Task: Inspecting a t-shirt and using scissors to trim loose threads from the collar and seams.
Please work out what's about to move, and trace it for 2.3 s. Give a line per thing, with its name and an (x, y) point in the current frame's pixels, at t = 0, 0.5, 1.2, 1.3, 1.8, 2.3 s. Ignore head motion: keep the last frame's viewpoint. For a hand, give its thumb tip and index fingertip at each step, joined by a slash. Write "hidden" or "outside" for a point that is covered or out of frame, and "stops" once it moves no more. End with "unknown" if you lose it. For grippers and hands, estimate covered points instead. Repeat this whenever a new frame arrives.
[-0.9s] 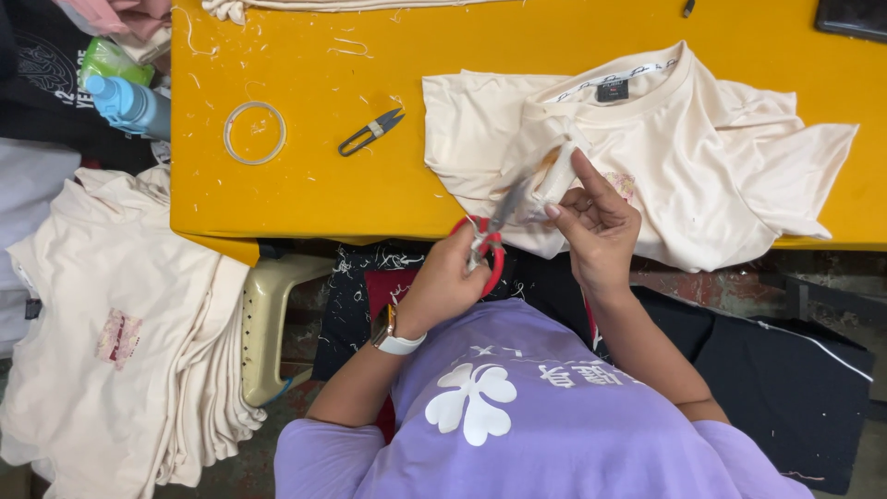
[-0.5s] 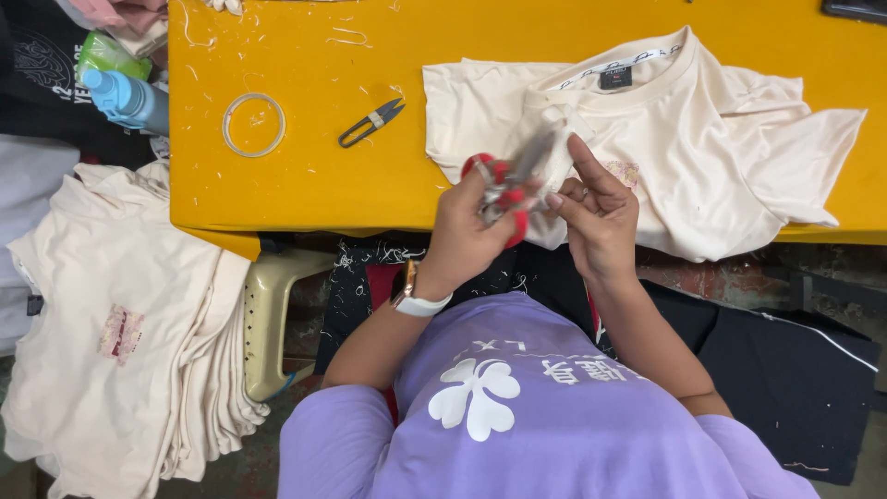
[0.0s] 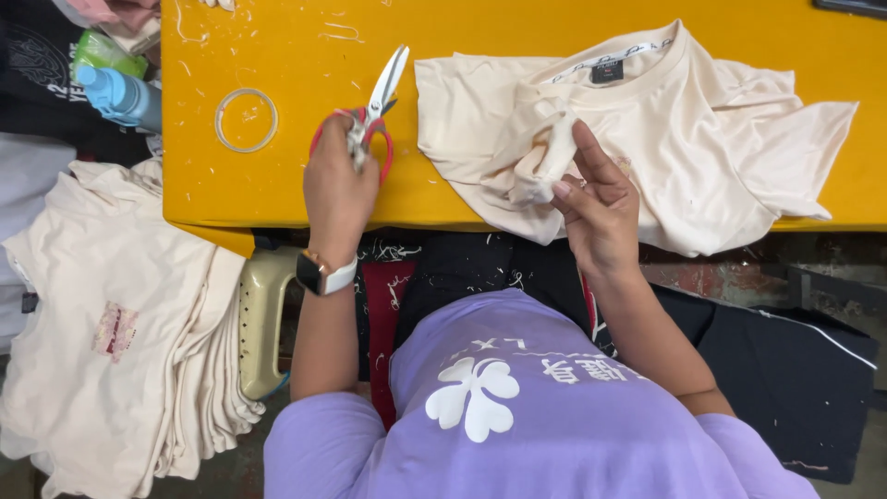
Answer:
red-handled scissors: (371, 119) (490, 199) (518, 208) (519, 208) (504, 212) (517, 215)
left hand: (377, 159)/(357, 128) (482, 235)/(478, 209) (501, 248)/(500, 222) (502, 248)/(502, 224) (493, 251)/(491, 233) (500, 255)/(500, 230)
right hand: (555, 189)/(579, 131) (550, 182)/(567, 146) (554, 191)/(585, 149) (554, 191)/(584, 149) (557, 185)/(592, 137) (553, 191)/(593, 143)

